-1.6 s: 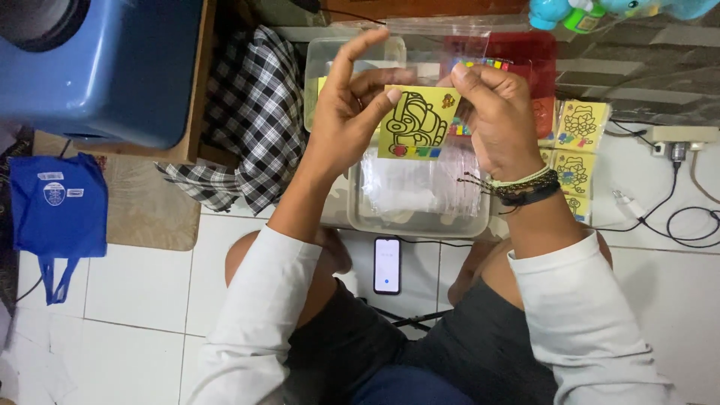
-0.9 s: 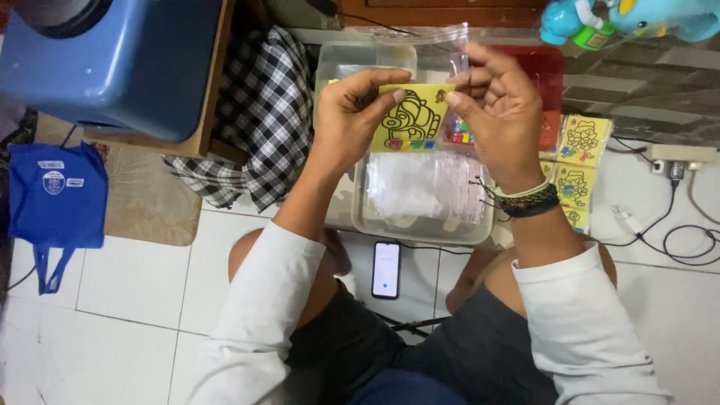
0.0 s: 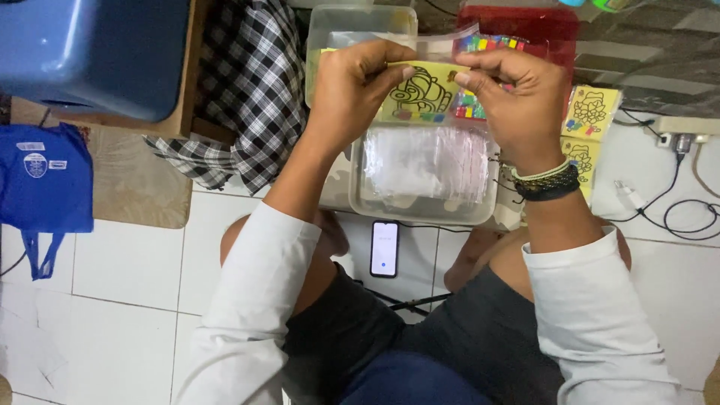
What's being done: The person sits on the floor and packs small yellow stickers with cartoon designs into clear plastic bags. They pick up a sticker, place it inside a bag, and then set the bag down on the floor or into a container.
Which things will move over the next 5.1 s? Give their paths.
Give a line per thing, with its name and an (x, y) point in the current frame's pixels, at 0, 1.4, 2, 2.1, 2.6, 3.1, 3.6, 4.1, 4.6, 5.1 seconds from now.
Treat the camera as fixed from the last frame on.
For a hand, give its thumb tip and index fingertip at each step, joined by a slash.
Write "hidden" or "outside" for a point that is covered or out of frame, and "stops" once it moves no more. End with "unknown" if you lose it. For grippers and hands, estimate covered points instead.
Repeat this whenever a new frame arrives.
bagged yellow cartoon card with paints: (419, 92) (438, 109) (437, 120) (442, 120) (448, 98) (506, 154) (533, 181) (548, 150) (547, 149) hidden
left hand: (409, 70)/(412, 60) (423, 101)/(418, 95) (443, 93)/(449, 81) (451, 91)/(454, 80) (445, 68)/(443, 52) (430, 102)/(435, 88) (368, 175)/(364, 147) (375, 182)/(376, 148) (370, 178)/(376, 153) (385, 153)/(389, 150)

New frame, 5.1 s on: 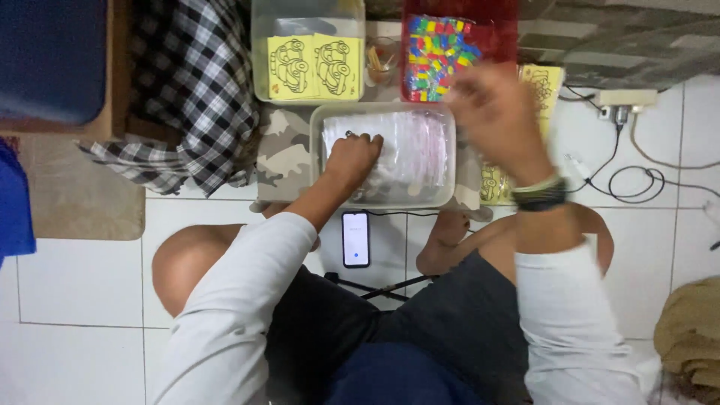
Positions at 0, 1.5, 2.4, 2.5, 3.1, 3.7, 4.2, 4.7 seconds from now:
clear plastic bag: hidden (417, 118) outside outside outside outside outside outside
left hand: (365, 151)/(370, 146) (400, 139)/(400, 127) (265, 44)/(260, 35) (257, 45)/(252, 35) (231, 40)/(224, 24) (232, 37)/(225, 22) (230, 37)/(224, 22) (236, 37)/(229, 18)
right hand: (455, 99)/(453, 83) (434, 113)/(443, 87) (352, 68)/(347, 57) (339, 60)/(337, 52) (335, 33)/(335, 29) (311, 45)/(308, 33) (318, 55)/(311, 28) (319, 64)/(307, 35)

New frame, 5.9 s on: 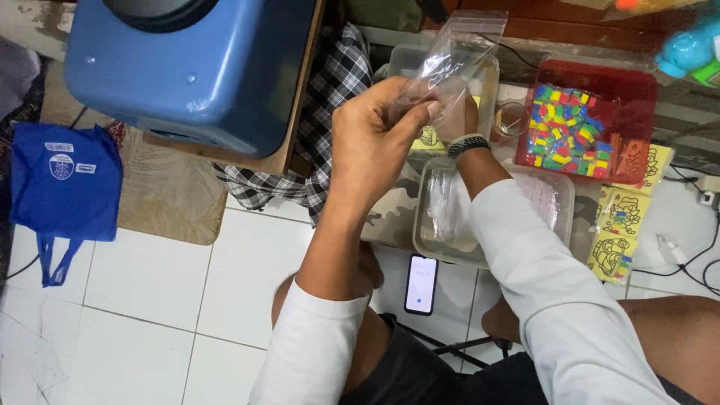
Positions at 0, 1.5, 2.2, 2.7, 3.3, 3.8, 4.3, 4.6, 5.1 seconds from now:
clear plastic bag: (456, 58) (460, 55) (472, 61) (596, 145) (583, 172) (583, 159) (583, 144) (583, 135) (588, 116)
yellow card with car drawing: hidden hidden (625, 75) outside (653, 109) (609, 135) (569, 169) (545, 193) (533, 152)
left hand: (431, 109)/(430, 98) (435, 104)/(432, 91) (461, 114)/(458, 100) (576, 159)/(581, 147) (568, 164)/(568, 158) (560, 164)/(553, 165) (565, 160)/(561, 156) (577, 165)/(579, 145) (515, 162)/(519, 149)
right hand: (430, 96)/(433, 90) (419, 99)/(427, 84) (647, 96)/(653, 103) outside (698, 119)/(708, 104) (666, 127)/(687, 97) (622, 163)/(627, 149) (581, 169)/(584, 164) (613, 136)/(618, 136)

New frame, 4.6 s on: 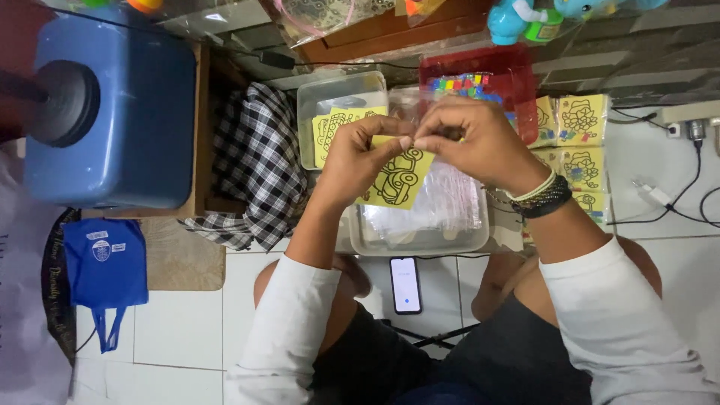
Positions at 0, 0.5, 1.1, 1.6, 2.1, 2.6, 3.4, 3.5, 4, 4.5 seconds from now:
clear plastic bag: (407, 118) (425, 99) (378, 100) (372, 87) (376, 91) (404, 121) (406, 128) (406, 128) (412, 130) (412, 132)
yellow card with car drawing: (398, 173) (400, 140) (367, 132) (363, 126) (371, 123) (391, 138) (395, 142) (395, 145) (403, 148) (402, 149)
strip of colorful paint packets: hidden hidden hidden (478, 91) (459, 98) (429, 141) (437, 107) (431, 116) (427, 124) (430, 145)
left hand: (413, 143)/(412, 127) (388, 153)/(388, 141) (356, 145)/(353, 135) (353, 140)/(354, 124) (364, 132)/(364, 122) (379, 147)/(379, 140) (382, 153)/(380, 145) (382, 156)/(385, 144) (390, 158)/(392, 149) (395, 158)/(397, 146)
right hand: (419, 145)/(420, 140) (449, 108)/(452, 107) (477, 123)/(480, 125) (492, 85)/(485, 85) (466, 104)/(472, 93) (430, 139)/(429, 135) (446, 99)/(450, 91) (441, 109)/(440, 99) (445, 115)/(436, 99) (433, 124)/(435, 117)

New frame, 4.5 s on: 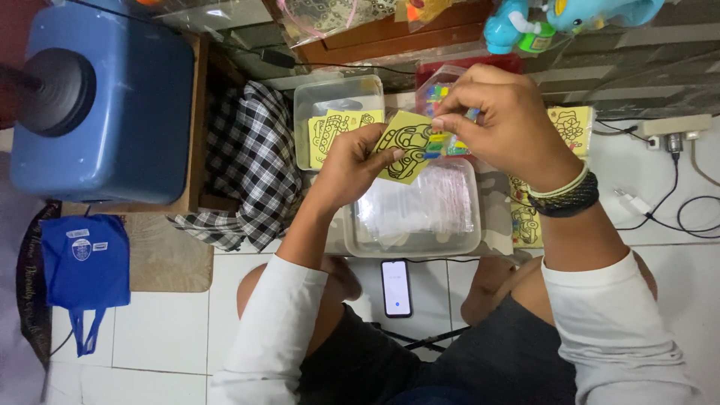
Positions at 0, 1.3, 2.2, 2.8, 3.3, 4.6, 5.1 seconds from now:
clear plastic bag: (416, 129) (419, 127) (322, 106) (320, 91) (374, 109) (410, 130) (410, 135)
yellow card with car drawing: (405, 146) (414, 140) (323, 116) (320, 112) (368, 123) (404, 144) (406, 151)
strip of colorful paint packets: (435, 142) (413, 167) (326, 145) (324, 147) hidden (398, 173) (405, 170)
left hand: (398, 156)/(400, 144) (400, 145)/(405, 140) (307, 126)/(308, 115) (303, 126)/(306, 115) (350, 134)/(350, 127) (392, 144)/(396, 139) (400, 146)/(403, 139)
right hand: (439, 122)/(441, 114) (433, 112)/(435, 112) (407, 134)/(400, 118) (412, 112)/(413, 103) (467, 78)/(456, 75) (434, 123)/(430, 109) (429, 122)/(425, 106)

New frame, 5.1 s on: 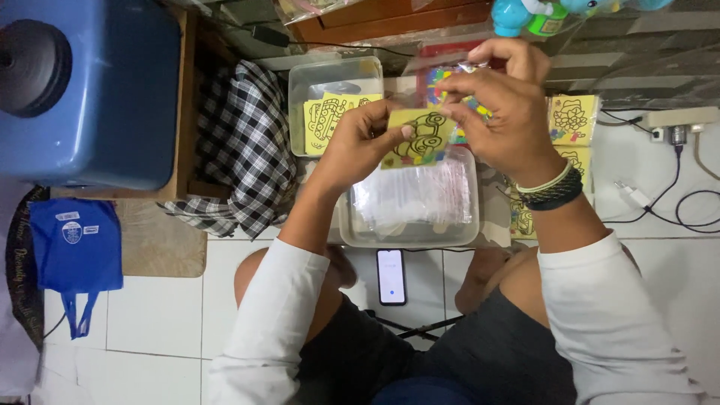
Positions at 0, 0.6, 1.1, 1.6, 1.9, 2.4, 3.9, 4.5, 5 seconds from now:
clear plastic bag: (421, 121) (412, 119) (410, 119) (421, 109) (423, 112) (411, 108) (400, 124) (400, 125) (410, 135)
yellow card with car drawing: (416, 138) (408, 134) (406, 135) (418, 131) (421, 134) (409, 125) (396, 131) (397, 130) (410, 135)
strip of colorful paint packets: (414, 159) (414, 159) (406, 157) (420, 153) (430, 157) (425, 146) hidden (408, 143) (423, 161)
left hand: (409, 133)/(413, 126) (400, 115)/(406, 109) (395, 99)/(401, 86) (402, 121)/(380, 48) (401, 120)/(411, 104) (388, 111)/(395, 92) (386, 118)/(393, 102) (384, 121)/(380, 113) (378, 114)/(378, 113)
right hand: (442, 108)/(440, 90) (439, 102)/(440, 99) (436, 90)/(432, 104) (464, 80)/(451, 93) (466, 77)/(451, 90) (430, 110)/(430, 86) (432, 117)/(433, 97) (434, 116)/(434, 107) (445, 101)/(449, 98)

